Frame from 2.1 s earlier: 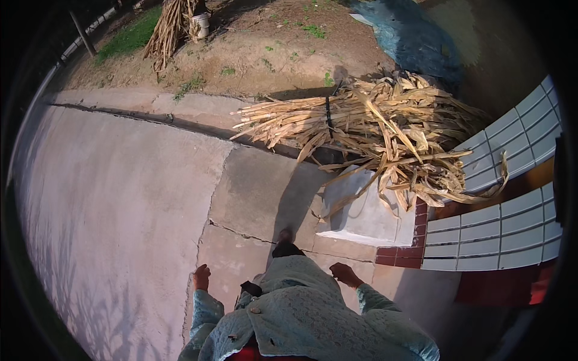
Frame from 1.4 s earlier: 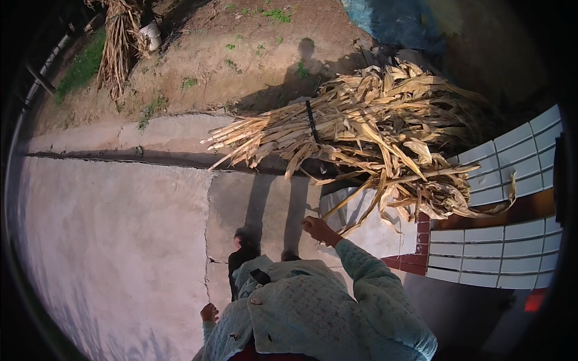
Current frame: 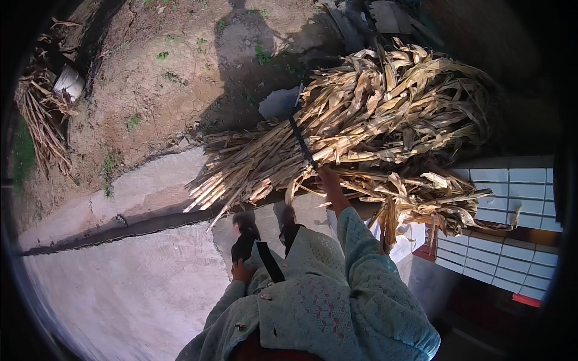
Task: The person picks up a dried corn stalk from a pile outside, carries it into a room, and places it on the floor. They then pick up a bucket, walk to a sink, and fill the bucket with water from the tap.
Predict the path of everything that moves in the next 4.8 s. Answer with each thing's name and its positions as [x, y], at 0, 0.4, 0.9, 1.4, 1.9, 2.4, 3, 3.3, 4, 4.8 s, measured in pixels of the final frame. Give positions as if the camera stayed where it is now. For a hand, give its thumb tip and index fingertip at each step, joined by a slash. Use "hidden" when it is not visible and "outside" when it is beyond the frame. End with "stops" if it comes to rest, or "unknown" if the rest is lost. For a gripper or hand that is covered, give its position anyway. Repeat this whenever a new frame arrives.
dried corn stalk: hidden hidden [368, 136] [366, 135] [359, 138] [355, 138] [355, 134] [364, 143] [352, 135] [356, 141]
left hand: [257, 269]/[240, 258] [264, 282]/[240, 272] [248, 274]/[233, 276] [262, 281]/[239, 271] [291, 173]/[290, 165] [309, 151]/[310, 150] [290, 164]/[293, 162] [289, 169]/[292, 165] stops
right hand: [319, 171]/[317, 173] [335, 148]/[345, 151] [334, 145]/[343, 151] [360, 133]/[363, 138] [350, 136]/[354, 140] [342, 137]/[347, 141] [348, 135]/[354, 139] [389, 118]/[392, 121] [342, 142]/[354, 140] [386, 118]/[382, 118]

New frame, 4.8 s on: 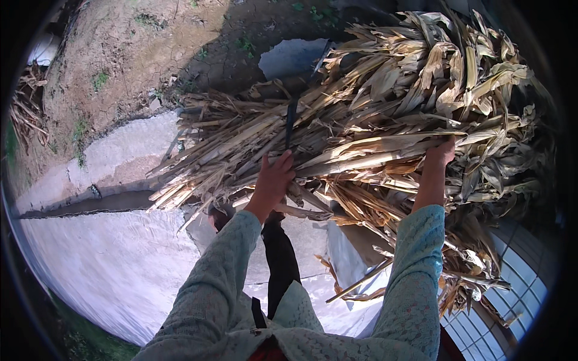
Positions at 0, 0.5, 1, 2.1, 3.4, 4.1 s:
dried corn stalk: [397, 149] [418, 156] [419, 159] [407, 164] [84, 312] [107, 348]
left hand: [286, 182]/[290, 175] [267, 182]/[281, 169] [219, 272]/[176, 241] [166, 311]/[158, 312] [170, 345]/[168, 341] outside/[193, 360]
right hand: [451, 133]/[446, 130] [511, 148]/[506, 141] [426, 145]/[424, 136] outside/[192, 342] [210, 335]/[205, 322] [271, 306]/[268, 295]

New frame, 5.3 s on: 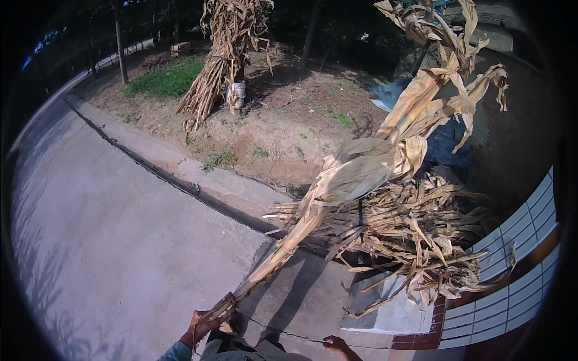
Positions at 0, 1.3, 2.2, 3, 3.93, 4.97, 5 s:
dried corn stalk: [305, 224] [353, 360] outside outside hidden hidden hidden
left hand: [225, 321]/[223, 317] [260, 345]/[257, 341] outside outside outside unknown
right hand: [323, 343]/[324, 340] outside outside outside unknown

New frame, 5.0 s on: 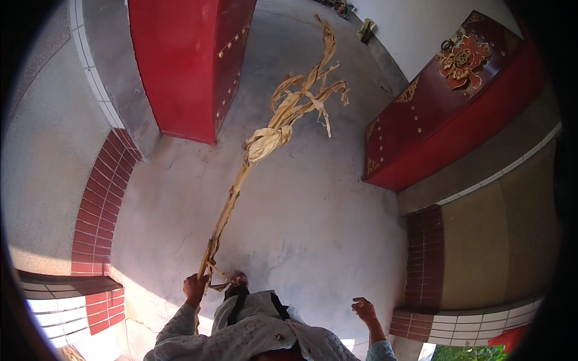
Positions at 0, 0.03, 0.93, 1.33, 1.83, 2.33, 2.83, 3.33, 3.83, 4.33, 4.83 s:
dried corn stalk: [241, 178] [241, 174] [269, 85] [276, 68] [273, 43] [278, 39] [278, 33] [271, 20] [270, 18] [265, 12] [265, 12]
left hand: [207, 277]/[202, 280] [209, 273]/[204, 276] [239, 151]/[235, 157] [247, 120]/[243, 127] [258, 79]/[255, 83] [268, 67]/[266, 71] [270, 55]/[269, 59] [269, 40]/[268, 42] [268, 35]/[266, 38] [263, 26]/[260, 28] [260, 24]/[258, 26]
right hand: [352, 306]/[353, 300] [354, 309]/[355, 303] [350, 153]/[350, 151] [350, 160]/[351, 161] [345, 133]/[346, 133] [315, 67]/[314, 66] [335, 88]/[336, 90] [324, 58]/[324, 58] [321, 54]/[320, 55] [312, 48]/[312, 50] [300, 28]/[300, 28]

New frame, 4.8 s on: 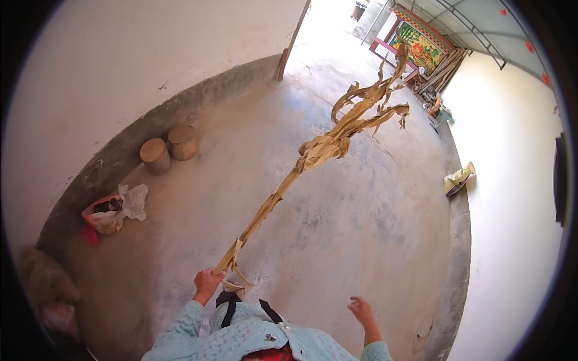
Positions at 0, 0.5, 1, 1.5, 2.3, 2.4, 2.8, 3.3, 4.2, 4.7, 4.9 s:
dried corn stalk: [288, 181] [293, 139] [304, 119] [314, 99] [342, 75] [346, 69] [343, 67] [347, 59] [356, 47] [353, 39] [347, 34]
left hand: [223, 273]/[218, 273] [230, 219]/[224, 220] [250, 179]/[246, 181] [268, 139]/[265, 140] [306, 96]/[301, 97] [309, 93]/[305, 94] [311, 79]/[308, 78] [317, 65]/[316, 63] [319, 54]/[320, 53] [314, 48]/[314, 47] [311, 45]/[312, 44]
right hand: [348, 307]/[352, 300] [336, 291]/[337, 289] [349, 175]/[350, 171] [355, 186]/[356, 188] [331, 78]/[329, 82] [332, 73]/[330, 75] [332, 65]/[332, 67] [338, 56]/[339, 57] [349, 47]/[351, 47] [347, 39]/[348, 39] [341, 34]/[343, 34]

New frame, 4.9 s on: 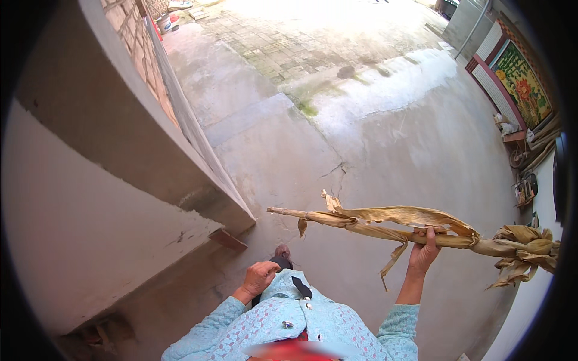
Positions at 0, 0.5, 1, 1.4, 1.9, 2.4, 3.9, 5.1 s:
dried corn stalk: [450, 241] [421, 140] [394, 77] [352, 43] [313, 18] [295, 7] outside outside
left hand: [275, 270]/[277, 268] [257, 181]/[257, 176] [224, 181]/[222, 172] [222, 142]/[218, 134] [174, 86]/[169, 77] [166, 103]/[156, 89] [155, 56]/[151, 49] [184, 68]/[185, 70]
right hand: [430, 228]/[437, 229] [399, 132]/[405, 131] [377, 77]/[380, 74] [337, 47]/[341, 44] [300, 24]/[303, 22] [284, 12]/[286, 11] outside outside

